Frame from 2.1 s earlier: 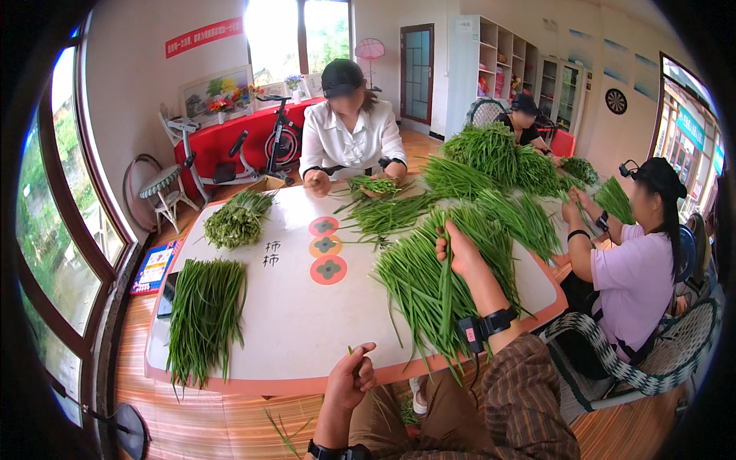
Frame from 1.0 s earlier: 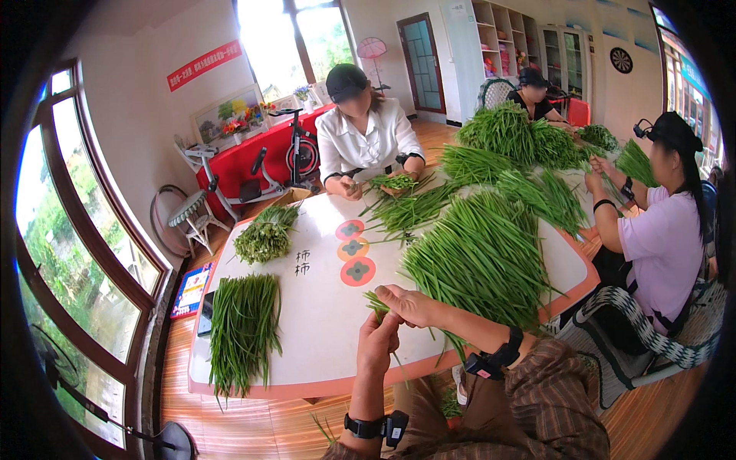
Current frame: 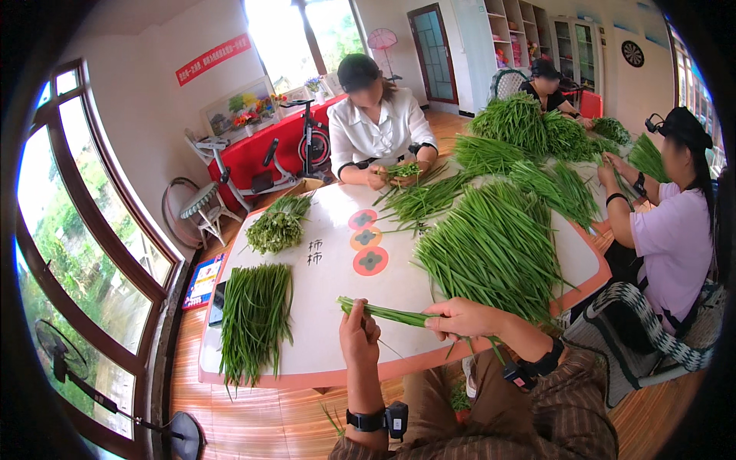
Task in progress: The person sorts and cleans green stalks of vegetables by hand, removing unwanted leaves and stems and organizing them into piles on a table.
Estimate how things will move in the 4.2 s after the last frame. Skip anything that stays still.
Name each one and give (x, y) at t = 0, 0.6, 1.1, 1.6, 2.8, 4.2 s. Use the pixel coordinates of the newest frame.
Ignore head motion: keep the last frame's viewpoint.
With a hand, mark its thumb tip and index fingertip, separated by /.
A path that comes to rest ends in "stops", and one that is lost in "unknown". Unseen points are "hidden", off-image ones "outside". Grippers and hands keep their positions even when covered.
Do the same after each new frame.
bunch of green chive stalks: (408, 319) (407, 343) (416, 365) (428, 383) (405, 359) (424, 374)
left hand: (358, 302)/(366, 303) (364, 308)/(373, 307) (400, 323)/(413, 326) (409, 330)/(420, 335) (370, 329)/(380, 329) (386, 334)/(399, 336)
right hand: (429, 328)/(420, 323) (426, 358)/(422, 367) (435, 305)/(426, 294) (395, 332)/(392, 342) (421, 372)/(422, 364) (433, 348)/(429, 356)

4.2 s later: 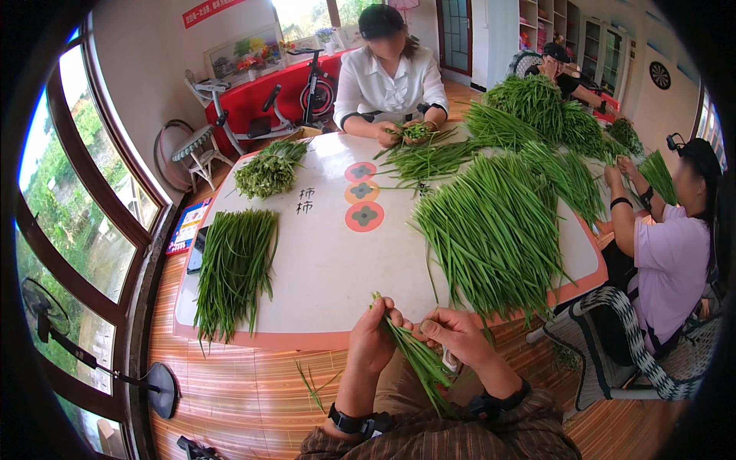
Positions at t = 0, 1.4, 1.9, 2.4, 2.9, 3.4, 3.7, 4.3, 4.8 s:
bunch of green chive stalks: (412, 348) (352, 341) (410, 374) (402, 357) (392, 355) (389, 354) (390, 352) (403, 340) (361, 314)
left hand: (375, 299)/(389, 303) (321, 286)/(334, 286) (424, 318)/(427, 326) (396, 300)/(409, 303) (380, 302)/(392, 302) (378, 301)/(389, 301) (382, 302)/(390, 295) (391, 290)/(398, 285) (304, 281)/(314, 279)
right hand: (426, 322)/(420, 329) (452, 354)/(447, 343) (404, 316)/(395, 308) (440, 217)/(456, 218) (467, 202)/(469, 201) (469, 202)/(465, 209) (479, 188)/(472, 203) (405, 299)/(410, 298) (438, 294)/(443, 293)

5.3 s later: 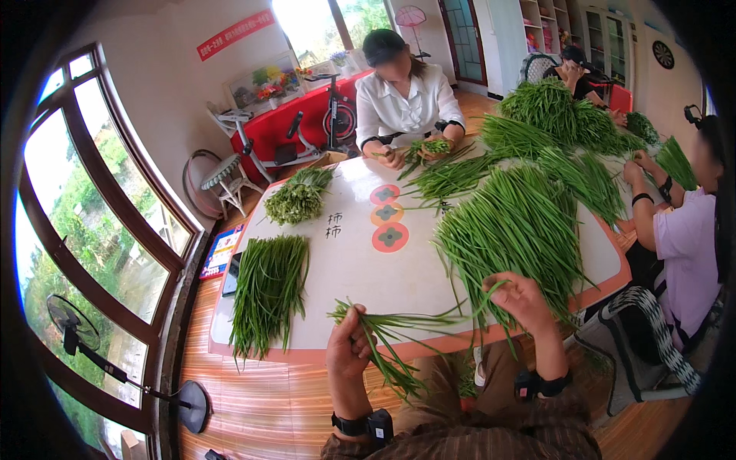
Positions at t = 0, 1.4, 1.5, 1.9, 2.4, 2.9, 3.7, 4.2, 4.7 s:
bunch of green chive stalks: (382, 343) (423, 380) (423, 381) (408, 385) (391, 371) (333, 358) (270, 283) (274, 288) hidden
left hand: (347, 311)/(360, 312) (425, 335)/(440, 342) (425, 335)/(437, 343) (402, 327)/(411, 332) (368, 321)/(380, 323) (277, 297)/(288, 296) (292, 238)/(286, 238) (299, 247)/(286, 233) (362, 278)/(364, 251)
right hand: (494, 296)/(487, 283) (406, 325)/(397, 340) (402, 334)/(400, 345) (436, 325)/(432, 324) (423, 346)/(422, 333) (408, 377)/(414, 376) (413, 346)/(418, 344) stops

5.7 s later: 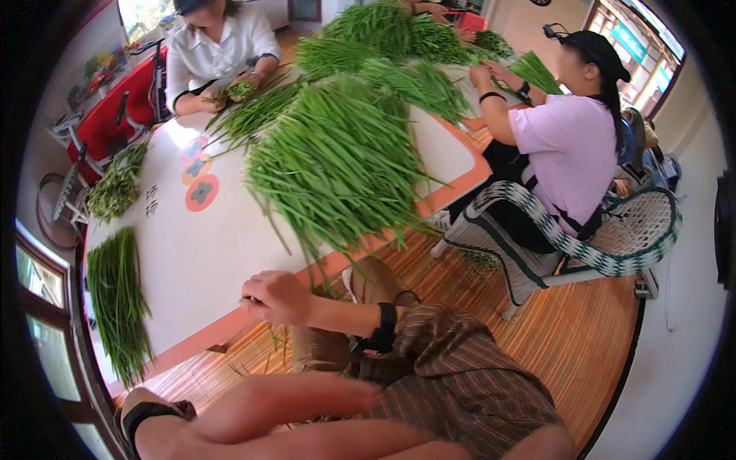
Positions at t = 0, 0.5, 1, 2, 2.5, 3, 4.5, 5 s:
few thin green chive stalks: hidden hidden hidden hidden (254, 205) (229, 311) (252, 303) (251, 313)
left hand: outside/(511, 457) (560, 445)/(551, 438) outside (264, 278)/(273, 271) (241, 247)/(250, 234) (193, 275)/(200, 269) (256, 269)/(265, 270) (265, 275)/(274, 279)
right hand: (250, 300)/(255, 299) (255, 299)/(260, 297) (257, 299)/(261, 295) (291, 190)/(300, 185) (280, 207)/(289, 210) (282, 221)/(291, 219) (264, 256)/(262, 250) (287, 274)/(283, 265)

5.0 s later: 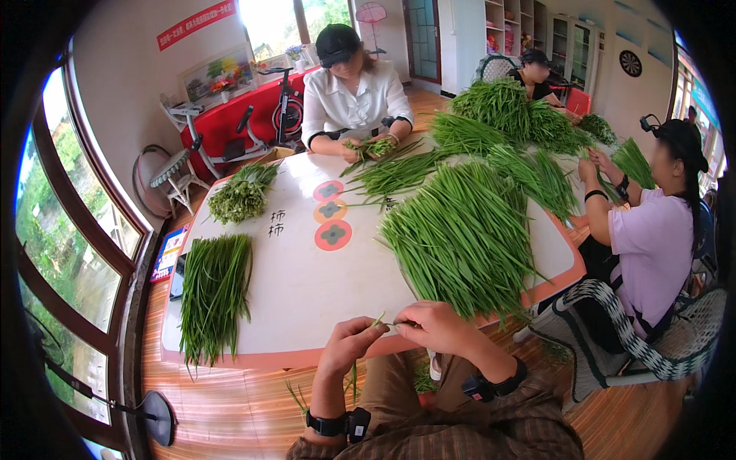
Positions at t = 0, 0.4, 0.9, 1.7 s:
left hand: (381, 324)/(387, 329) (374, 320)/(381, 325) (369, 316)/(378, 319) (366, 318)/(375, 320)
right hand: (402, 329)/(400, 320) (424, 319)/(424, 319) (439, 214)/(447, 212) (444, 198)/(441, 205)

